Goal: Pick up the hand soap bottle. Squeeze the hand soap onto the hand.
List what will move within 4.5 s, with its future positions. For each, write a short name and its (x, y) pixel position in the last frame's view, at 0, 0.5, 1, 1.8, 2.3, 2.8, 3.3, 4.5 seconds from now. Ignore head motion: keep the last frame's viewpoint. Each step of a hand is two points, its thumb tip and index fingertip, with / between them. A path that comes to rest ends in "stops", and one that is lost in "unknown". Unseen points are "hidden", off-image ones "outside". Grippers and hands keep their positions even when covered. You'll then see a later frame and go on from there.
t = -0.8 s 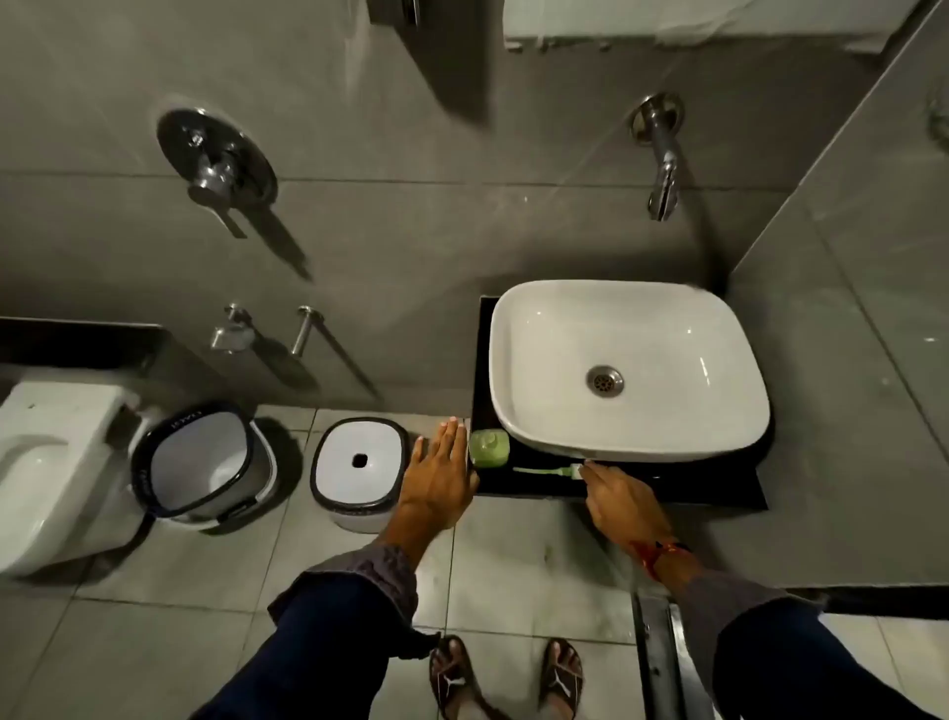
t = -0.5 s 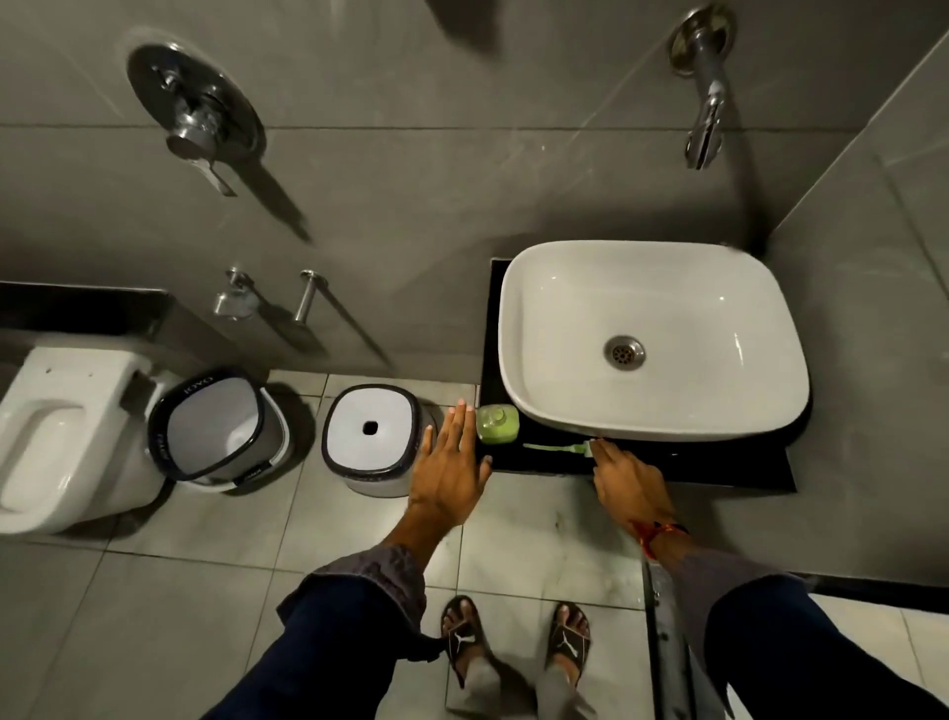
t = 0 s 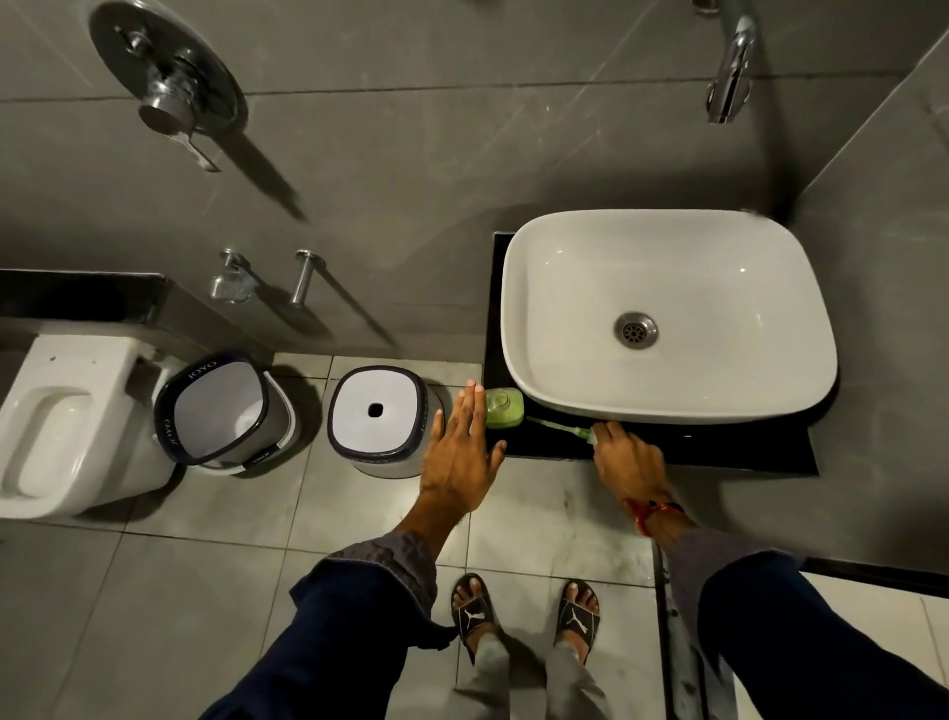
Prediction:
green soap pump head with dip tube: (581, 432) (569, 430) (542, 407) (492, 396) (493, 385) (497, 388) stops
right hand: (613, 476)/(607, 452) (576, 443)/(579, 425) (541, 420)/(547, 398) (488, 400)/(495, 381) (483, 395)/(507, 390) (484, 396)/(506, 381) (490, 409)/(500, 401) (492, 399)/(506, 387)

